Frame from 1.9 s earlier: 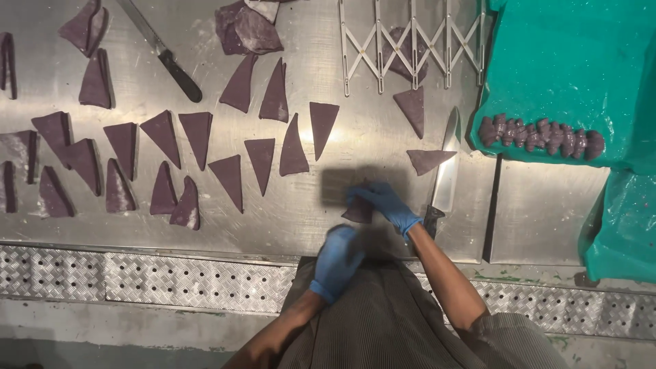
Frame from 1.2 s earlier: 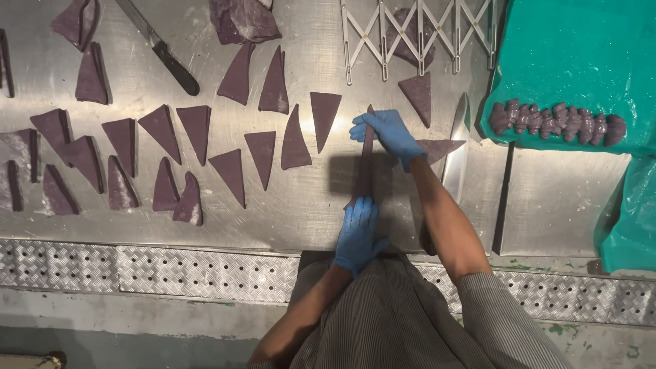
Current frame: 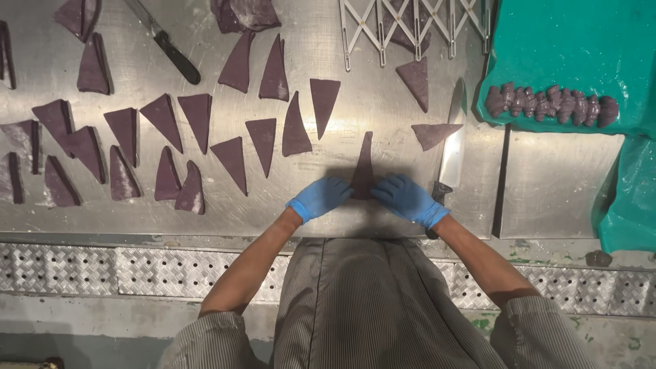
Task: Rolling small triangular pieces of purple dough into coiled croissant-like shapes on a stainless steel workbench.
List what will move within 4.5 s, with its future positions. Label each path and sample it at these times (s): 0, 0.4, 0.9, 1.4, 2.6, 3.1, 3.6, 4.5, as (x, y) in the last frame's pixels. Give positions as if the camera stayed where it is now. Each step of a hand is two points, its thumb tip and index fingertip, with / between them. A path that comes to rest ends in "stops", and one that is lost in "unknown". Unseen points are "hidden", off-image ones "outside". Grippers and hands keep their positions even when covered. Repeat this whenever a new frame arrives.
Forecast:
purple dough piece: (364, 174) (359, 168) (357, 174) (359, 170) (360, 159) (359, 151) (366, 145) (421, 161)
left hand: (337, 197)/(349, 188) (352, 189)/(354, 175) (339, 201)/(348, 190) (354, 194)/(349, 184) (355, 181)/(356, 167) (357, 175)/(356, 155) (359, 153)/(362, 140) (410, 170)/(416, 151)
right hand: (382, 202)/(373, 186) (366, 195)/(367, 186) (372, 206)/(368, 192) (362, 197)/(367, 188) (363, 181)/(362, 168) (364, 174)/(365, 159) (367, 161)/(373, 133) (424, 172)/(427, 135)

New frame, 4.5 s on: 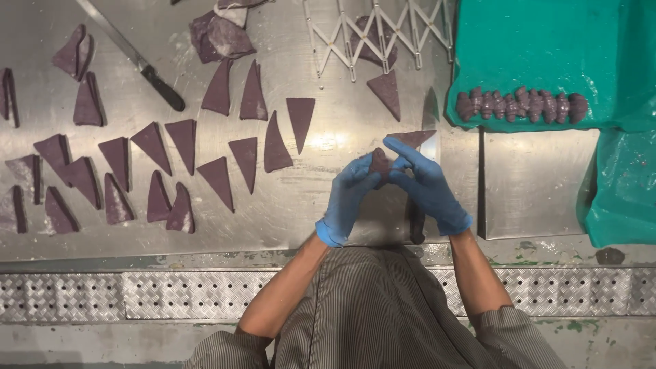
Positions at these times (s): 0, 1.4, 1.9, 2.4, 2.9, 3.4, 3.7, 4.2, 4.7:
purple dough piece: (379, 166) (565, 102) (561, 99) stops
purple dough piece: (412, 138) (412, 138) (384, 136) (361, 180) (345, 196) (343, 182) (343, 168) (340, 160) (341, 175)
left hand: (377, 176)/(381, 158) (369, 144)/(360, 119) (366, 150)/(363, 142) (365, 186)/(357, 170) (351, 222)/(335, 203) (367, 231)/(355, 199) (369, 231)/(357, 198) (371, 227)/(354, 192) (336, 217)/(336, 196)
right hand: (391, 177)/(389, 142) (549, 110)/(564, 120) (561, 99)/(564, 106) (369, 176)/(361, 174) (352, 180)/(347, 184) (343, 169)/(337, 171) (338, 123)/(333, 125) (332, 91)/(327, 98) (362, 195)/(359, 177)

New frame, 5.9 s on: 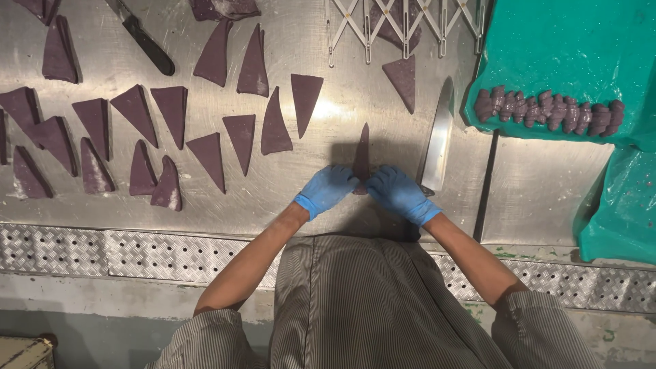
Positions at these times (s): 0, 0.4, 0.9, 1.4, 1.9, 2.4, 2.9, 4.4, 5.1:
purple dough piece: (361, 166) (359, 168) (361, 163) (361, 160) (363, 159) (363, 151) (364, 149) (396, 168) (454, 153)
left hand: (347, 187)/(349, 185) (346, 179)/(346, 168) (347, 193)/(351, 181) (354, 183)/(351, 170) (353, 185)/(356, 178) (359, 176)/(360, 163) (363, 169)/(361, 153) (397, 177)/(407, 167) (449, 169)/(453, 144)
right hand: (371, 190)/(373, 186) (376, 193)/(373, 185) (365, 196)/(368, 183) (362, 186)/(371, 170) (368, 185)/(368, 175) (367, 176)/(368, 165) (368, 169)/(368, 153) (409, 169)/(413, 138) (467, 160)/(473, 135)

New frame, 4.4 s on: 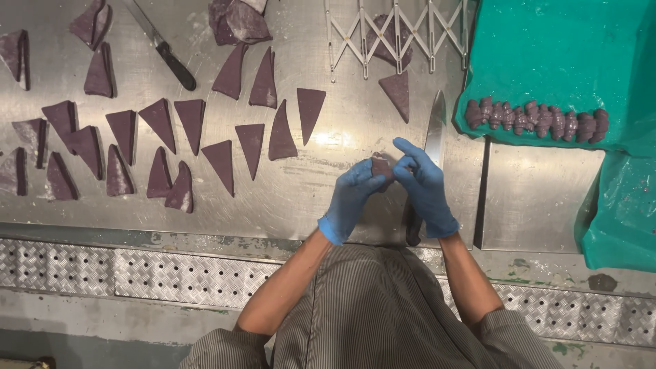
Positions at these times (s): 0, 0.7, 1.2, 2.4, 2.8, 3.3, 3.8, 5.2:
purple dough piece: (381, 170) (425, 160) (467, 157) (600, 123) stops
purple dough piece: (310, 109) (310, 109) (310, 109) (310, 109) (316, 105) (323, 129) (321, 174) (336, 195)
left hand: (381, 177)/(390, 168) (432, 172)/(434, 150) (482, 147)/(489, 138) (297, 125)/(293, 109) (313, 101)/(312, 96) (317, 129)/(322, 123) (309, 175)/(315, 157) (352, 240)/(348, 209)
right hand: (393, 172)/(396, 143) (448, 164)/(451, 141) (483, 156)/(478, 144) (616, 121)/(621, 120) (432, 162)/(437, 152) (339, 112)/(309, 128) (335, 155)/(333, 167) (335, 186)/(332, 184)

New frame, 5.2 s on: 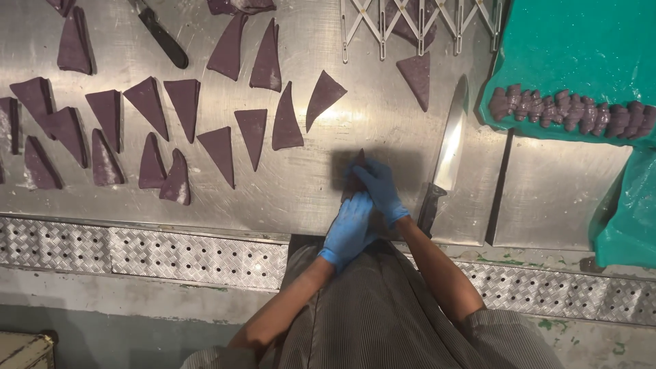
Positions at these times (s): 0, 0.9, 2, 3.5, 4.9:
purple dough piece: (357, 179) (357, 146) (356, 162) (357, 157) (357, 146)
left hand: (374, 230)/(371, 197) (384, 230)/(372, 194) (335, 199)/(346, 189) (353, 194)/(350, 189) (354, 181)/(354, 166)
right hand: (356, 169)/(352, 167) (354, 65)/(348, 70) (379, 202)/(370, 191) (362, 195)/(368, 184) (364, 180)/(361, 164)

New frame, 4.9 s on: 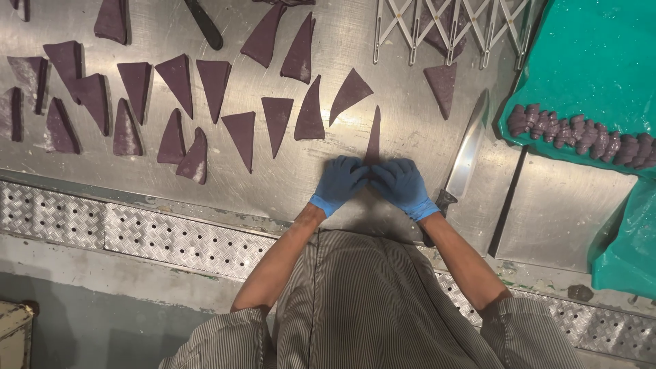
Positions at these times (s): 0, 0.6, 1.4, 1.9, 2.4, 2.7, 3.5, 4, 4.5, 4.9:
purple dough piece: (373, 149) (376, 140) (391, 149) (403, 167) (465, 166) (501, 160) (645, 164) (636, 161) outside outside
purple dough piece: (350, 93) (350, 93) (350, 93) (350, 93) (350, 93) (350, 93) (350, 93) (358, 74) (354, 88) (404, 142)
left hand: (366, 182)/(367, 168) (373, 171)/(377, 147) (385, 153)/(391, 137) (399, 183)/(412, 163) (463, 181)/(471, 159) (500, 173)/(505, 153) (546, 145)/(532, 115) (373, 91)/(358, 69) (356, 96)/(345, 77) (391, 152)/(397, 142)
right hand: (375, 182)/(375, 166) (379, 169)/(381, 151) (398, 164)/(398, 126) (411, 183)/(422, 141) (476, 181)/(493, 143) (514, 175)/(531, 141) (643, 166)/(634, 168) (626, 159)/(644, 169) outside (428, 152)/(387, 166)

